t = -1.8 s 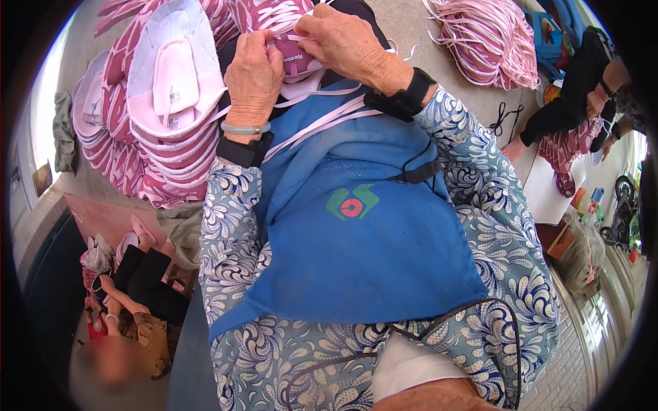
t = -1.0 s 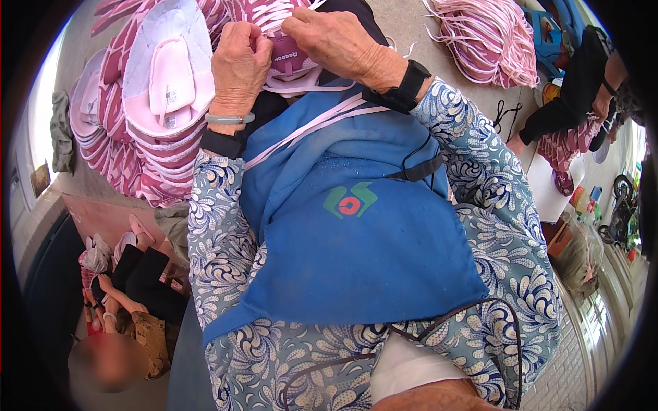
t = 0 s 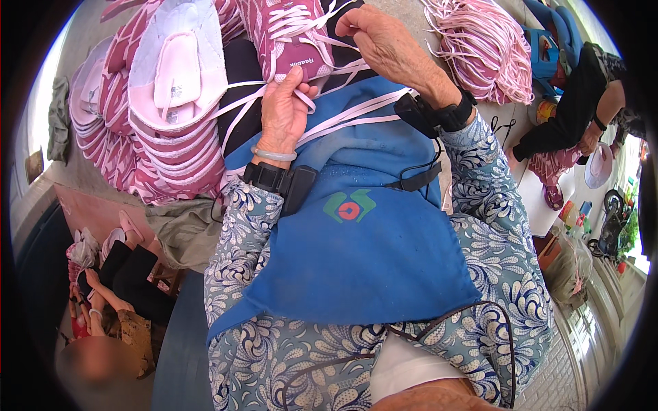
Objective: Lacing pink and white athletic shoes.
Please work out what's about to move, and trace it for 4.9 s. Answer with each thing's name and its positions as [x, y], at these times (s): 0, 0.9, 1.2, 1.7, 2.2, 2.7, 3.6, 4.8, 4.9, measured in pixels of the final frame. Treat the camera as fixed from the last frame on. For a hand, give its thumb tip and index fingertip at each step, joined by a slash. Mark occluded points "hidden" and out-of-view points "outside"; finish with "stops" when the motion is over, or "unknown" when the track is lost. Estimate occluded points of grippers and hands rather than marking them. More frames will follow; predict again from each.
pink Reebok shoe upper: [293, 39] [298, 42] [295, 43] [305, 41] [298, 42] [297, 39] [302, 45] stops
pale pink shoelace: [298, 27] [308, 34] [303, 30] [307, 30] [325, 26] [301, 26] [309, 36] stops
left hand: [295, 67]/[295, 67] [304, 69]/[299, 54] [303, 69]/[304, 68] [307, 68]/[311, 69] [303, 68]/[305, 69] [309, 74]/[312, 63] [308, 77]/[311, 71] [307, 69]/[315, 57] [308, 69]/[315, 57]
right hand: [354, 32]/[346, 27] [378, 34]/[373, 29] outside [419, 21]/[410, 26] unknown

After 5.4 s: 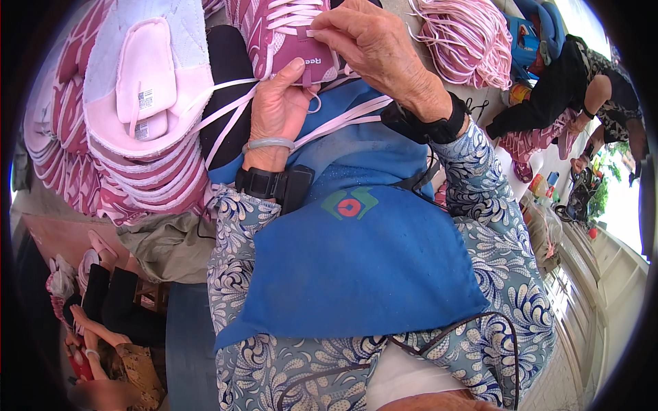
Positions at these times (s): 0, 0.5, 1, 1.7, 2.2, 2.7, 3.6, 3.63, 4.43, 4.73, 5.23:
pink Reebok shoe upper: [288, 35] [287, 36] [282, 42] [277, 42] [271, 37] [282, 24] [287, 34] [286, 34] [278, 29] [282, 32] [295, 15]
pale pink shoelace: [294, 17] [293, 19] [287, 25] [277, 25] [274, 22] [290, 26] [287, 29] [286, 29] [276, 20] [281, 16] [295, 12]
left hand: [296, 61]/[299, 45] [296, 62]/[301, 52] [291, 66]/[295, 48] [291, 66]/[295, 50] [294, 65]/[299, 50] [263, 78]/[278, 71] [110, 251]/[147, 275] [106, 256]/[143, 278] [78, 239]/[88, 237] [99, 189]/[91, 181] [316, 74]/[323, 44]
right hand: [325, 34]/[327, 25] [314, 38]/[316, 30] [317, 41]/[316, 36] [313, 37]/[304, 30] [301, 44]/[300, 37] [220, 103]/[226, 102] [326, 44]/[326, 35] [324, 42]/[322, 33] [305, 25]/[310, 24] [322, 34]/[329, 32] [327, 102]/[325, 89]

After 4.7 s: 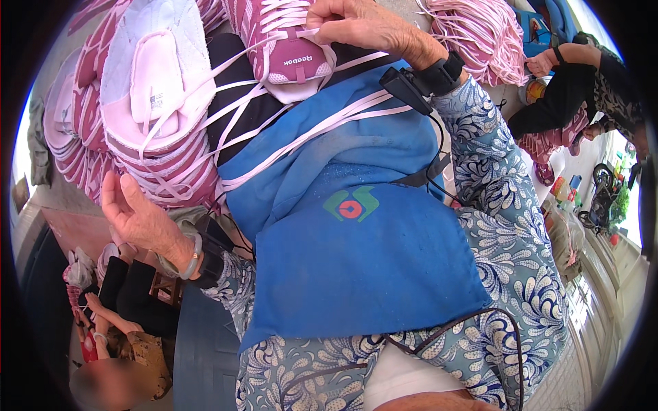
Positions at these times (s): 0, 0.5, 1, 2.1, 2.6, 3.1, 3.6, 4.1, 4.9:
pink Reebok shoe upper: [283, 37] [283, 21] [283, 21] [275, 34] [273, 36] [281, 32] [289, 33] [293, 34] [273, 41]
left hand: [121, 178]/[115, 172] [311, 72]/[314, 44] [300, 110]/[296, 97] [236, 45]/[229, 28] [254, 55]/[244, 51] [135, 92]/[132, 99] [103, 213]/[114, 234] [82, 317]/[82, 315] [230, 51]/[233, 48]
right hand: [321, 36]/[329, 34] [318, 94]/[316, 83] [323, 66]/[324, 57] [309, 30]/[312, 33] [331, 18]/[333, 23] [296, 43]/[298, 28] [323, 55]/[336, 49] [327, 42]/[330, 33] [360, 14]/[352, 21]

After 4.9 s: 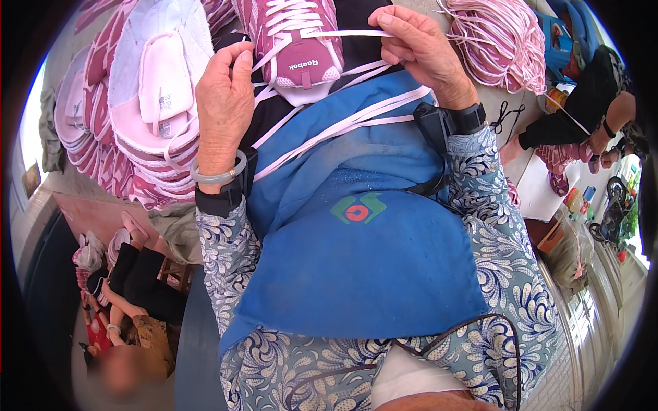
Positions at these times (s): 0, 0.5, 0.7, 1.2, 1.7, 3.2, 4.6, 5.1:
pink Reebok shoe upper: [294, 39] [306, 33] [301, 36] [299, 37] [301, 36] [295, 40] [299, 25] [291, 21]
pale pink shoelace: [293, 25] [305, 17] [300, 22] [298, 23] [298, 22] [291, 24] [294, 13] [287, 15]
left hand: [250, 46]/[253, 43] [272, 59]/[261, 67] [271, 59]/[259, 61] [251, 46]/[244, 47] [257, 63]/[259, 60] [277, 53]/[259, 41] [278, 39]/[279, 30] [310, 43]/[307, 43]
right hand: [384, 16]/[375, 22] outside [418, 0]/[423, 5] outside [425, 9]/[427, 7] [365, 60]/[358, 52] [329, 25]/[334, 21] [329, 37]/[330, 32]

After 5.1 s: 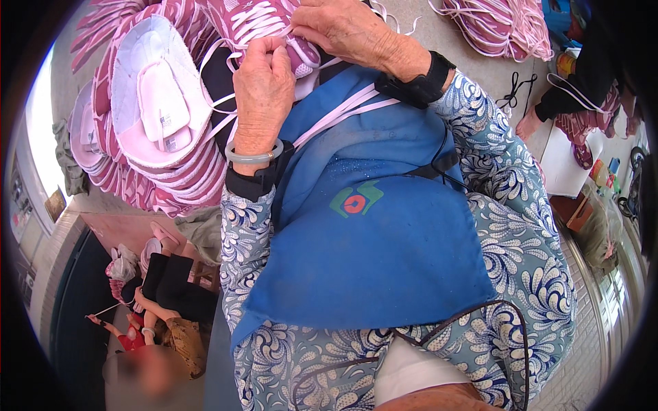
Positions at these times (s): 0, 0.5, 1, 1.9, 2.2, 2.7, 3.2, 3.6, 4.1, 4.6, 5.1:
pink Reebok shoe upper: [263, 29] [267, 23] [259, 27] [263, 34] [268, 32] [266, 30] [273, 31] [269, 30] [254, 15] [264, 29] [266, 36]
pale pink shoelace: [258, 24] [263, 20] [259, 23] [248, 43] [266, 28] [267, 23] [264, 27] [266, 23] [258, 8] [269, 24] [270, 30]
left hand: [287, 45]/[286, 44] [292, 38]/[287, 33] [293, 45]/[287, 46] [257, 58]/[289, 52] [303, 121]/[323, 132] [253, 49]/[253, 48] [250, 48]/[251, 55] [269, 67]/[290, 57] [272, 42]/[288, 29] [285, 64]/[293, 45] [275, 71]/[295, 55]
right hand: [303, 35]/[303, 30] [313, 37]/[309, 27] [323, 32]/[311, 18] [267, 267]/[269, 255] [338, 90]/[329, 88] [297, 70]/[292, 85] [310, 76]/[310, 98] [302, 113]/[309, 104] [300, 15]/[304, 6] [298, 31]/[302, 21] [313, 30]/[325, 29]

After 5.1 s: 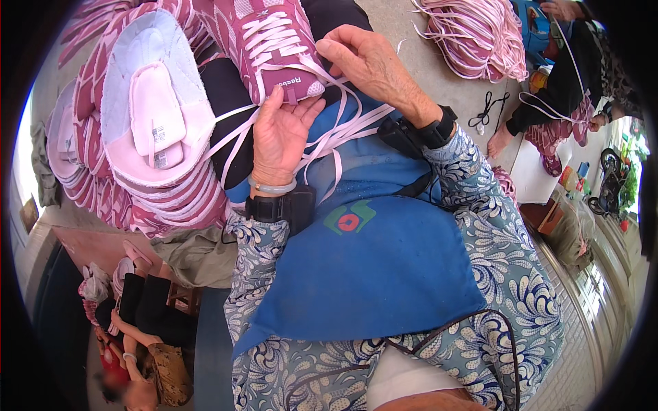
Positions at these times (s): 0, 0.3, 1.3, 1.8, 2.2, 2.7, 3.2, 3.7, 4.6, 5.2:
pink Reebok shoe upper: [273, 49] [275, 41] [288, 47] [288, 47] [288, 47] [288, 47] [276, 57] [283, 51] stops
pale pink shoelace: [275, 43] [277, 34] [289, 34] [283, 40] [288, 38] [289, 34] [279, 39] [279, 38] [270, 38] [272, 37]
left hand: [276, 86]/[293, 71] [269, 80]/[303, 75] [368, 111]/[376, 126] [126, 171]/[154, 183] [64, 287]/[70, 291] [213, 123]/[209, 99] [242, 74]/[239, 64] [245, 64]/[242, 63] [248, 66]/[244, 66] [265, 73]/[244, 59]
right hand: [321, 49]/[329, 48] [316, 74]/[327, 61] [339, 101]/[326, 106] [370, 39]/[368, 56] [386, 20]/[382, 31] [358, 25]/[363, 15] [383, 55]/[376, 49] [346, 51]/[346, 35] [345, 47]/[342, 45] [332, 45]/[326, 42]

